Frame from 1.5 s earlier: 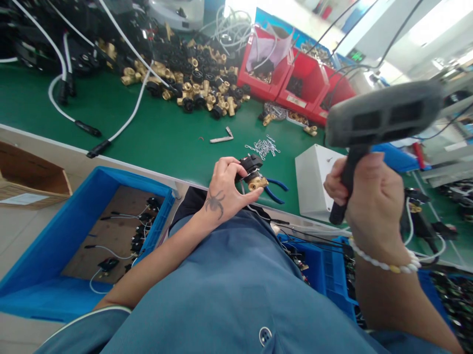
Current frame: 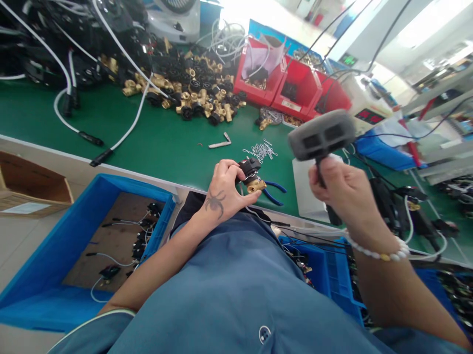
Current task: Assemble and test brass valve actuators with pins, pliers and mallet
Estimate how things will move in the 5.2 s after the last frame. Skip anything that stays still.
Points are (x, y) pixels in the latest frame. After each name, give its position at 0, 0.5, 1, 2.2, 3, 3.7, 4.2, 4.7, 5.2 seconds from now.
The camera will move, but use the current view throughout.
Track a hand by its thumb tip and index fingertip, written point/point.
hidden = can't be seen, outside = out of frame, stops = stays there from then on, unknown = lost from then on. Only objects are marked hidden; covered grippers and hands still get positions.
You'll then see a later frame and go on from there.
dark grey rubber mallet: (322, 152) (333, 149) (272, 175) (271, 173) (271, 174) (272, 174) (283, 165) (324, 142) (270, 176)
right hand: (313, 160)/(310, 186) (313, 159)/(308, 186) (278, 178)/(296, 197) (271, 178)/(292, 195) unknown

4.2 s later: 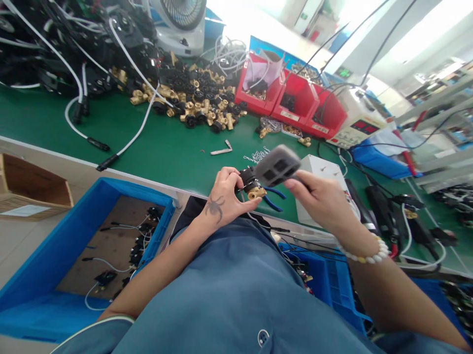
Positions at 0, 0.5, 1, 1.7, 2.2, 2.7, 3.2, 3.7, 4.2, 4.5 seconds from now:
dark grey rubber mallet: (283, 172) (322, 151) (270, 182) (280, 149) (232, 128) stops
black actuator with brass valve: (251, 183) (252, 182) (249, 183) (254, 183) (255, 183) (271, 193) (303, 204) (304, 206) (262, 188) (230, 182)
blue-handled pliers: (272, 198) (272, 198) (272, 198) (272, 198) (272, 198) hidden hidden hidden hidden (262, 187)
left hand: (256, 198)/(242, 189) (256, 199)/(241, 190) (256, 199)/(241, 190) (258, 200)/(242, 190) (258, 199)/(243, 189) (276, 215)/(264, 198) (292, 219)/(297, 213) (292, 214)/(298, 216) (270, 210)/(247, 166) (230, 196)/(233, 164)
right hand: (284, 178)/(300, 194) (300, 167)/(305, 186) (276, 182)/(291, 196) (269, 143)/(274, 147) (231, 122)/(229, 123) (274, 188)/(265, 172) (309, 215)/(301, 179) (316, 210)/(298, 184) (282, 185)/(269, 169) (259, 189)/(269, 176)

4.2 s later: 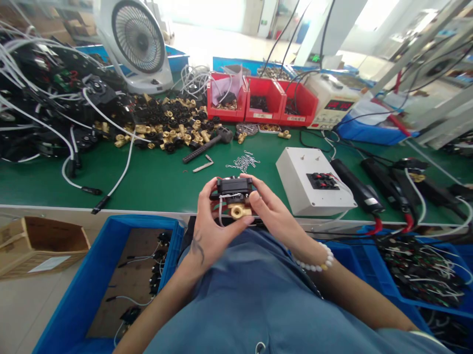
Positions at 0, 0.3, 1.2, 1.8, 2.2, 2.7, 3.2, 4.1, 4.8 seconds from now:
black actuator with brass valve: (235, 194) (213, 195) (228, 189) (229, 189) (230, 188) (230, 185) (236, 191) (235, 192) (237, 196)
blue-handled pliers: hidden (249, 191) (258, 189) (264, 186) (267, 182) (266, 185) (277, 206) (284, 182) hidden
left hand: (247, 213)/(216, 177) (217, 207)/(210, 177) (228, 207)/(222, 177) (228, 207)/(222, 177) (228, 207)/(222, 177) (240, 193)/(224, 178) (230, 182)/(236, 183) (226, 185)/(234, 185) (229, 188)/(228, 184)
right hand: (247, 188)/(240, 174) (245, 193)/(253, 178) (264, 190)/(254, 182) (265, 190)/(257, 184) (266, 188)/(257, 182) (263, 192)/(260, 187) (266, 211)/(263, 205) (265, 193)/(266, 189) (240, 207)/(242, 179)

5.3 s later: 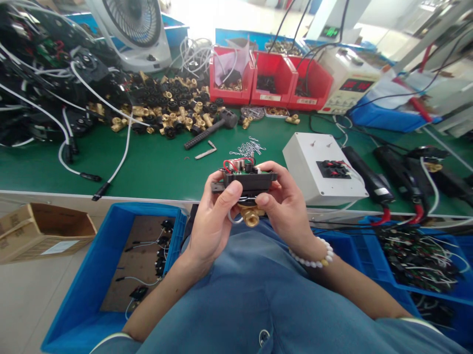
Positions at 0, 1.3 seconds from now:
black actuator with brass valve: (247, 188) (231, 178)
left hand: (239, 179)/(232, 172) (233, 191)/(225, 166)
right hand: (255, 196)/(258, 170) (276, 177)/(281, 168)

